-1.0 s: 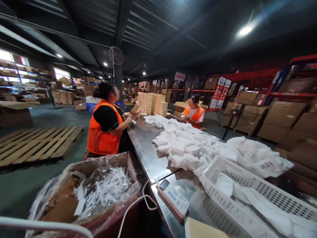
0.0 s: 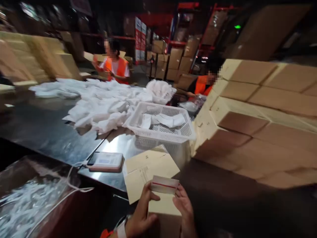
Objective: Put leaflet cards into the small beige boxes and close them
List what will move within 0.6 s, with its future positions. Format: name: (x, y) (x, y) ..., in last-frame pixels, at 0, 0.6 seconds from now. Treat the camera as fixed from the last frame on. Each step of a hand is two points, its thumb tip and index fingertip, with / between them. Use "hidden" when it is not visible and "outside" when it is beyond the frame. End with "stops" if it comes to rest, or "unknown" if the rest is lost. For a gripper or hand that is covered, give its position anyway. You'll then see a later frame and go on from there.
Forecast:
small beige box: (164, 208) (164, 216)

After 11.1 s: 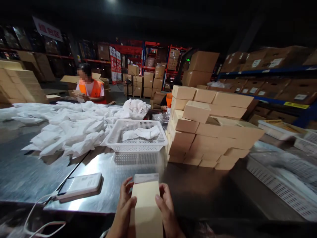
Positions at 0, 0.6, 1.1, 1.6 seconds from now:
small beige box: (147, 206) (157, 209) (163, 211) (157, 228)
left hand: (136, 194)/(135, 179) (147, 206)/(148, 183) (152, 204)/(150, 179) (147, 237)/(154, 216)
right hand: (157, 193)/(156, 189) (151, 183)/(144, 182) (174, 179)/(169, 183) (196, 220)/(198, 207)

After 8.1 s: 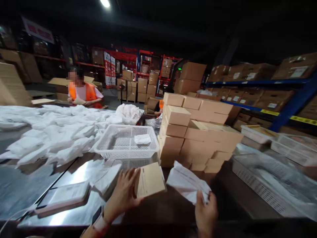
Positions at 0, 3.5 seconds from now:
small beige box: (150, 180) (142, 201)
left hand: (139, 194)/(139, 169) (134, 195)/(134, 180)
right hand: (197, 187)/(198, 191) (154, 177)/(148, 179)

